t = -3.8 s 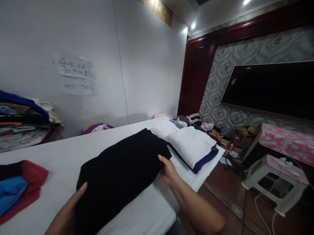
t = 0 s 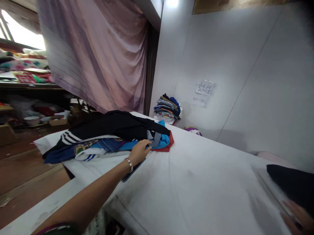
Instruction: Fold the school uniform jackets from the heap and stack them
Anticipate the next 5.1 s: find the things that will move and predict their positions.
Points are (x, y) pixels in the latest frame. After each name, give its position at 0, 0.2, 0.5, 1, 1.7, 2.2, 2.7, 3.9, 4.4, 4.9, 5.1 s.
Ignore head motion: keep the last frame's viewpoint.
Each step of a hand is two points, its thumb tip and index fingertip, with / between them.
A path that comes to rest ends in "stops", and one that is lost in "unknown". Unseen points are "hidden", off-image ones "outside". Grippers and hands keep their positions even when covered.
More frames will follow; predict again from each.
black jacket with white stripes and grey collar: (113, 125) (113, 125) (109, 125) (112, 122) (196, 179) (209, 194) (197, 175) (199, 197) (205, 203) (208, 197) (212, 194)
left hand: (151, 147)/(153, 144) (141, 141)/(147, 134) (145, 134)/(145, 134) (158, 102)/(155, 106) outside (200, 175)/(206, 167) (200, 177)/(203, 174) outside (211, 170)/(209, 168) (212, 159)/(211, 155) (215, 165)/(212, 158)

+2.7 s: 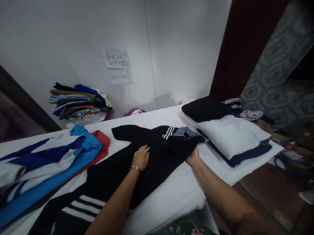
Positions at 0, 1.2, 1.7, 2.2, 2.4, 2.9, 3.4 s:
black jacket with white stripes and grey collar: (128, 166) (134, 186) (141, 185) (146, 173) (149, 166) (147, 145) (140, 150)
left hand: (148, 153)/(150, 148) (207, 234)/(212, 221) (149, 143)/(148, 142) (152, 130)/(150, 128) (156, 133)/(153, 129) (127, 104)/(125, 104) (126, 143)/(124, 141)

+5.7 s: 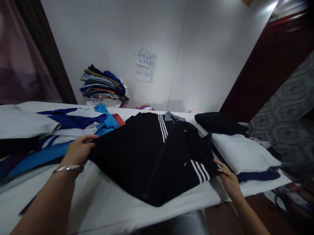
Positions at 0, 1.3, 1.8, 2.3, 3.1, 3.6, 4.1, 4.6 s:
black jacket with white stripes and grey collar: (155, 157) (150, 160) (150, 159) (149, 159) (145, 158) (139, 155) (138, 155) (142, 154)
right hand: (217, 171)/(216, 174) (195, 162)/(191, 154) (202, 138)/(203, 138) (220, 132)/(217, 134) unknown

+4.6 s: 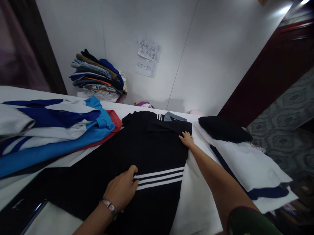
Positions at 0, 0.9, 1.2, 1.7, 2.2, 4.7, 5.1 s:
black jacket with white stripes and grey collar: (140, 160) (140, 162) (141, 164) (146, 161) (153, 156) (144, 163) (144, 163)
left hand: (136, 180)/(138, 175) (138, 187)/(133, 188) (138, 185)/(130, 187) (153, 136)/(145, 135) (151, 114)/(150, 112) (149, 206)/(155, 200) (159, 220)/(158, 199)
right hand: (179, 137)/(181, 133) (168, 158)/(169, 149) (165, 168)/(165, 156) (169, 160)/(170, 151) (169, 161)/(170, 150) (187, 130)/(185, 130) (189, 133)/(191, 132)

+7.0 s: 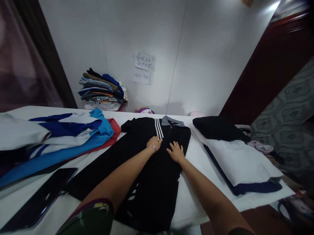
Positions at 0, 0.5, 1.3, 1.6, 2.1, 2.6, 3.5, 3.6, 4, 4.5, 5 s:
black jacket with white stripes and grey collar: (150, 171) (151, 168) (149, 168) (148, 164) (148, 160) (148, 168) (146, 170) (146, 169) (147, 172) (158, 167) (156, 174)
left hand: (162, 139)/(160, 139) (158, 141)/(158, 142) (151, 138)/(153, 138) (128, 128)/(127, 125) (126, 120)/(127, 119) (151, 153)/(158, 152) (107, 162)/(106, 157) (105, 163)/(105, 157) (113, 159)/(114, 156) (165, 191)/(166, 184) (155, 156)/(154, 160)
right hand: (167, 149)/(170, 144) (172, 140)/(176, 137) (164, 147)/(168, 142) (164, 147)/(168, 141) (164, 147)/(168, 141) (165, 147)/(168, 145) (184, 147)/(185, 140) (186, 145)/(183, 141) (198, 114)/(195, 114) (209, 106)/(209, 103) (196, 115)/(188, 111)

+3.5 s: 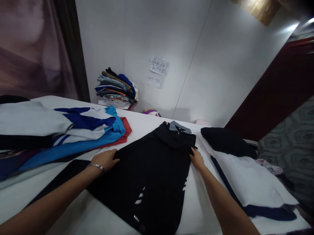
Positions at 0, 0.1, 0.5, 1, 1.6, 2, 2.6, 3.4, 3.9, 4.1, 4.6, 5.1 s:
black jacket with white stripes and grey collar: (152, 173) (153, 172) (155, 175) (167, 172) (167, 179) (164, 183) (163, 182) (163, 181) (164, 182) (162, 182) (163, 180) (165, 171)
left hand: (118, 159)/(117, 153) (116, 159)/(116, 154) (126, 157)/(126, 154) (174, 198)/(173, 191) (166, 160)/(164, 164) (161, 148)/(168, 156) unknown
right hand: (192, 155)/(192, 148) (193, 153)/(190, 148) (210, 124)/(207, 123) (222, 117)/(222, 114) (212, 126)/(205, 121) (171, 183)/(164, 181) (193, 173)/(190, 162) (174, 172)/(176, 170) (176, 186)/(173, 175) (173, 184)/(171, 177) (178, 144)/(177, 142) (172, 136)/(173, 129)

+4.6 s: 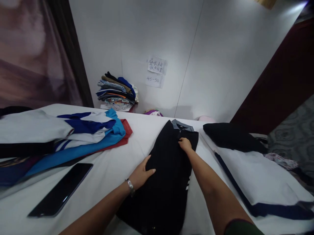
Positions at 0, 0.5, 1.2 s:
black jacket with white stripes and grey collar: (164, 180) (167, 171) (167, 176)
left hand: (154, 169)/(151, 155) (148, 174)/(147, 162) (147, 175)/(148, 163)
right hand: (179, 143)/(179, 141) (173, 134)/(174, 128) (167, 140)/(170, 135)

